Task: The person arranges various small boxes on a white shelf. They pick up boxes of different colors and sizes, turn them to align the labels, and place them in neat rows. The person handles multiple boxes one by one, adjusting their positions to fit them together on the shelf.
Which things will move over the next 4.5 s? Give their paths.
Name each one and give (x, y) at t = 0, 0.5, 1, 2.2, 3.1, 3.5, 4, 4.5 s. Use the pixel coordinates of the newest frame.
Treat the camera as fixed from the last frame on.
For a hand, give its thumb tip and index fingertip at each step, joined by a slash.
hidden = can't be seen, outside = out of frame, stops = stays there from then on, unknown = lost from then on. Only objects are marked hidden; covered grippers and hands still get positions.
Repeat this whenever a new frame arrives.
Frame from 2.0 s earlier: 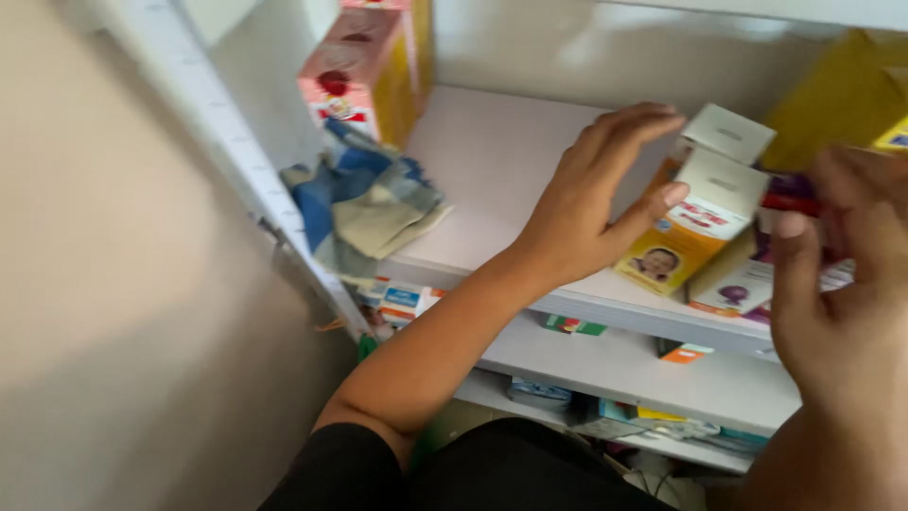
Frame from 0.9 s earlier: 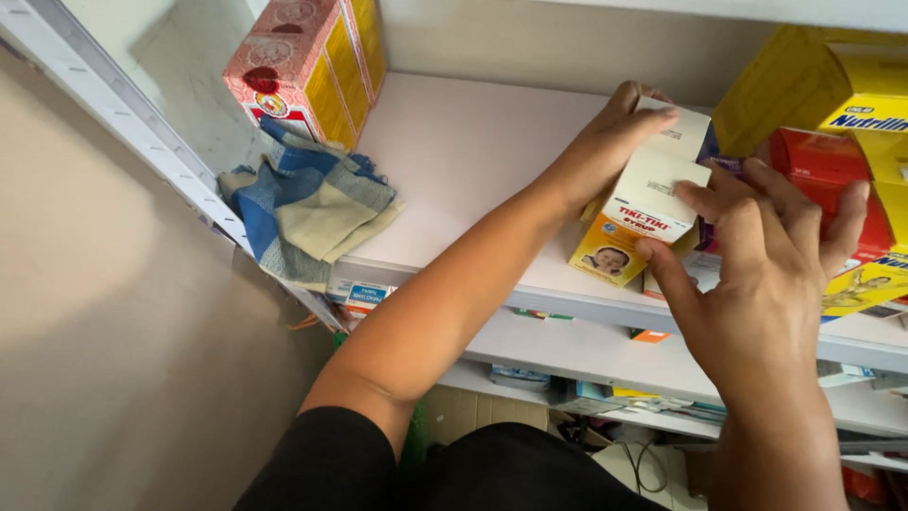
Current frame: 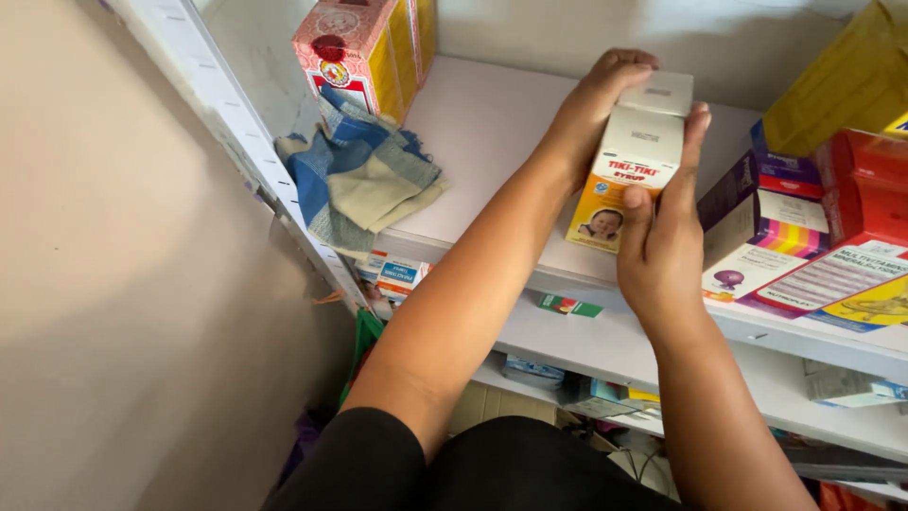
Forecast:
pair of yellow and white Tiki-Tiki syrup boxes: (634, 159) (644, 149) (622, 197) (605, 206) (562, 150) (497, 113) (437, 86) (436, 87)
left hand: (639, 69)/(654, 63) (637, 202)/(600, 95) (623, 288)/(564, 141) (519, 218)/(533, 159) (549, 209)/(524, 122) (490, 163)/(470, 91) (429, 132)/(412, 94) (421, 142)/(410, 106)
right hand: (635, 184)/(711, 127) (591, 233)/(617, 187) (582, 286)/(581, 255) (698, 203)/(628, 167) (533, 222)/(600, 136) (470, 189)/(489, 113) (414, 150)/(441, 64) (422, 144)/(450, 84)

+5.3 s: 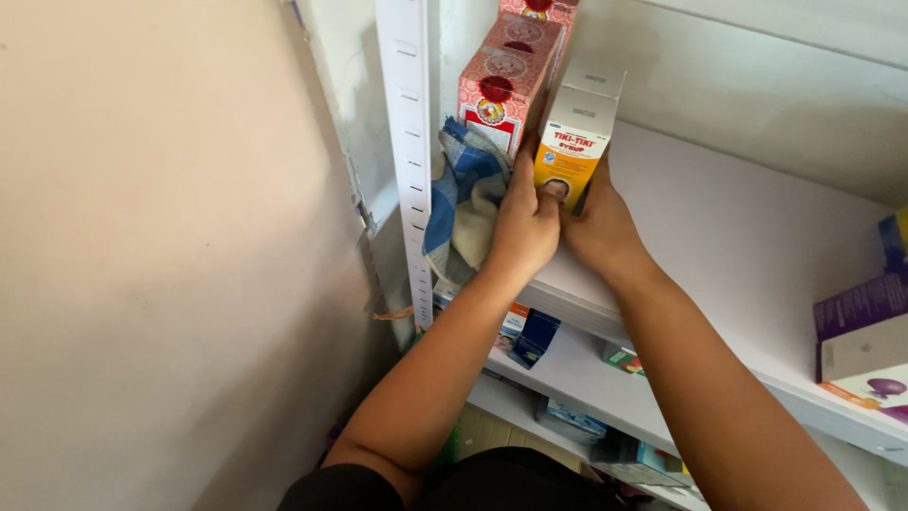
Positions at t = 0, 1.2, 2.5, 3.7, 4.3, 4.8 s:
purple and white striped boxes: (865, 345) (865, 345) outside (737, 248) (652, 187) (632, 181)
left hand: (556, 186)/(534, 137) (676, 287)/(702, 227) outside (725, 302)/(709, 224) (646, 229)/(640, 175) (626, 227)/(616, 183)
right hand: (547, 192)/(579, 144) (674, 270)/(774, 199) outside (726, 319)/(766, 256) (650, 247)/(713, 187) (634, 249)/(688, 181)

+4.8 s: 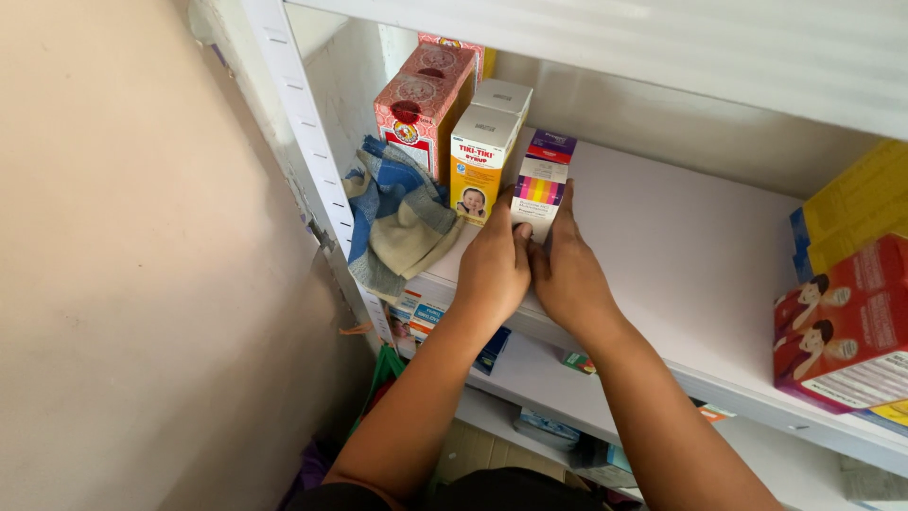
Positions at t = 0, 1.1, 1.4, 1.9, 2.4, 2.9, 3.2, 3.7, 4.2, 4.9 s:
red Nutroplex multivitamin box: (851, 348) (851, 348) (851, 348) (851, 348) (851, 348) (851, 348) (871, 337) (841, 327) (793, 312) (771, 320)
red Nutroplex multivitamin box: (837, 287) (837, 287) (837, 287) (837, 287) (837, 287) (837, 287) (837, 287) (854, 254) (840, 246) (883, 261)
left hand: (526, 228)/(512, 188) (514, 232)/(506, 228) (519, 235)/(513, 227) (520, 238)/(511, 226) (632, 291)/(634, 249) (886, 385)/(881, 338) (907, 377)/outside (889, 377)/outside (838, 338)/(847, 221) (789, 308)/(773, 291)
right hand: (536, 248)/(577, 181) (562, 128)/(532, 136) (572, 121)/(529, 133) (575, 129)/(525, 136) (661, 234)/(696, 196) outside outside outside (760, 363)/(893, 328) (773, 373)/(848, 372)

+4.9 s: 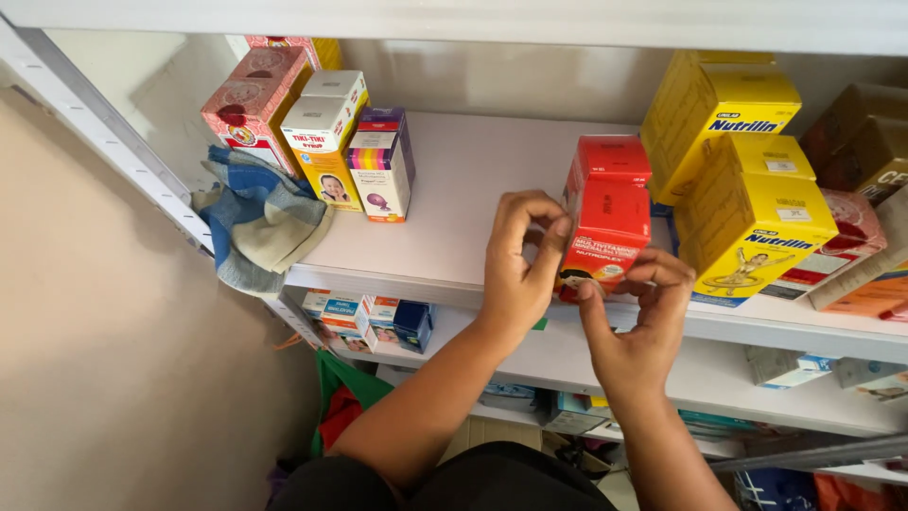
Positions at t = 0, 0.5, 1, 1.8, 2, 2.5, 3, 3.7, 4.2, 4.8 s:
red Nutroplex multivitamin box: (603, 241) (615, 241) (588, 228) (576, 231) (557, 234) (567, 221) (619, 227) (616, 235) (643, 238) (651, 244)
red Nutroplex multivitamin box: (607, 163) (607, 163) (607, 163) (611, 162) (600, 164) (617, 158) (617, 158) (617, 158) (602, 171) (572, 175)
left hand: (568, 223)/(560, 212) (598, 278)/(565, 214) (535, 228)/(536, 194) (558, 260)/(541, 202) (540, 263)/(523, 207) (558, 256)/(524, 198) (583, 296)/(570, 246) (576, 187)/(602, 90) (603, 194)/(608, 105) (593, 160)/(559, 107)
right hand: (581, 287)/(635, 269) (587, 299)/(655, 276) (571, 313)/(618, 283) (619, 221)/(664, 168) (591, 217)/(624, 160) (639, 213)/(685, 161) (641, 250)/(661, 221) (560, 265)/(672, 211) (592, 276)/(684, 245) (601, 282)/(696, 256)

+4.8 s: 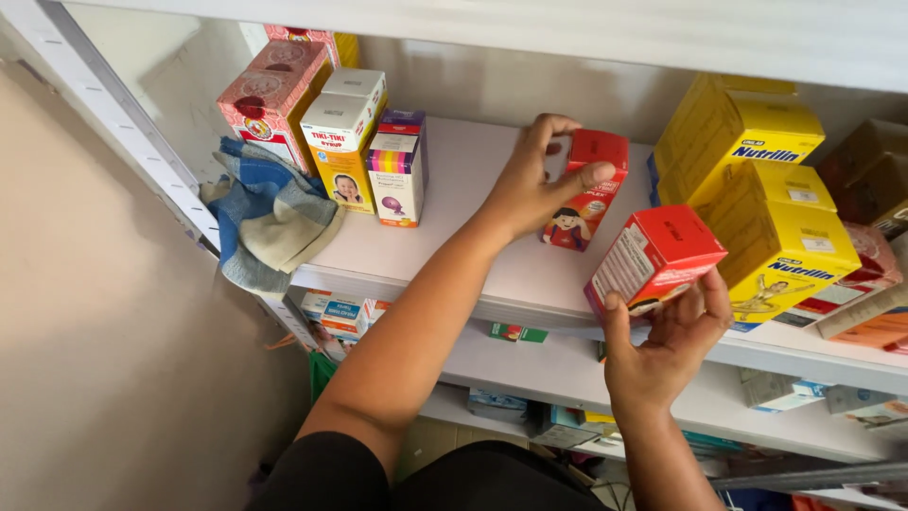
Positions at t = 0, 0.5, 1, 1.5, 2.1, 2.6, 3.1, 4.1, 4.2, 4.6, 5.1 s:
red Nutroplex multivitamin box: (654, 261) (606, 223) (606, 213) (515, 185) (464, 175) (459, 171) (447, 173) (454, 187) stops
red Nutroplex multivitamin box: (585, 189) (588, 154) (592, 151) (505, 127) (458, 117) (457, 113) (450, 115) (467, 125) stops
left hand: (606, 175)/(573, 122) (573, 198)/(545, 149) (613, 275)/(555, 194) (515, 226)/(466, 163) (445, 234)/(415, 161) (429, 249)/(400, 184) (430, 267)/(405, 198) (446, 285)/(430, 210) (457, 290)/(450, 215) (541, 323)/(563, 254) (729, 330)/(724, 237)
right hand: (609, 295)/(704, 275) (557, 271)/(625, 212) (664, 197)/(626, 158) (532, 186)/(515, 157) (451, 219)/(458, 159) (452, 218)/(453, 175) (438, 211)/(448, 163) (482, 241)/(531, 169) (496, 252)/(549, 178) (581, 297)/(667, 223) (785, 314)/outside

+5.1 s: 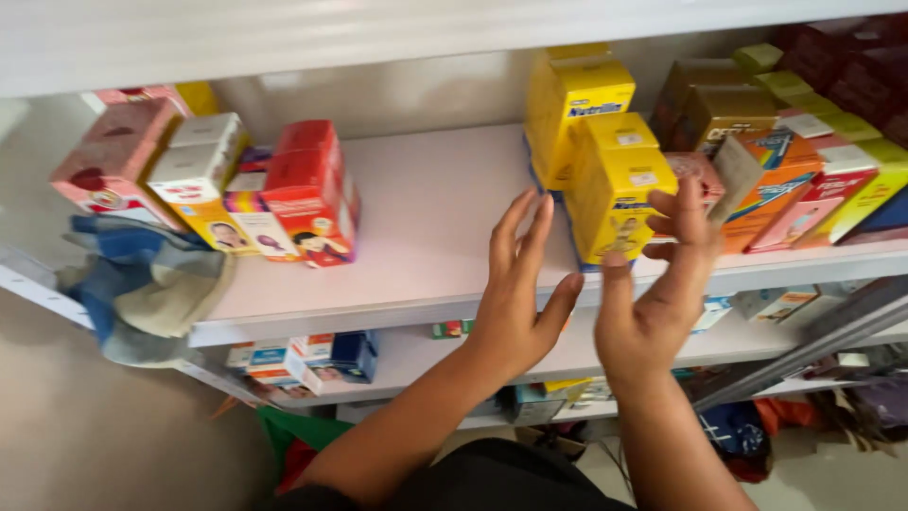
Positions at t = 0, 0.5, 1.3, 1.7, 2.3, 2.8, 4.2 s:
pair of small yellow Nutrilin boxes: (620, 189) (640, 182) (627, 171) (594, 188) (593, 197) (551, 205) (393, 187)
left hand: (577, 278)/(544, 197) (665, 237)/(586, 135) (643, 226)/(567, 143) (607, 245)/(535, 164) (611, 264)/(539, 182) (561, 281)/(497, 185) (390, 269)/(351, 219)
right hand: (615, 252)/(693, 184) (672, 229)/(738, 158) (614, 221)/(691, 123) (584, 246)/(654, 149) (583, 260)/(593, 220) (551, 269)/(550, 225) (398, 251)/(401, 204)

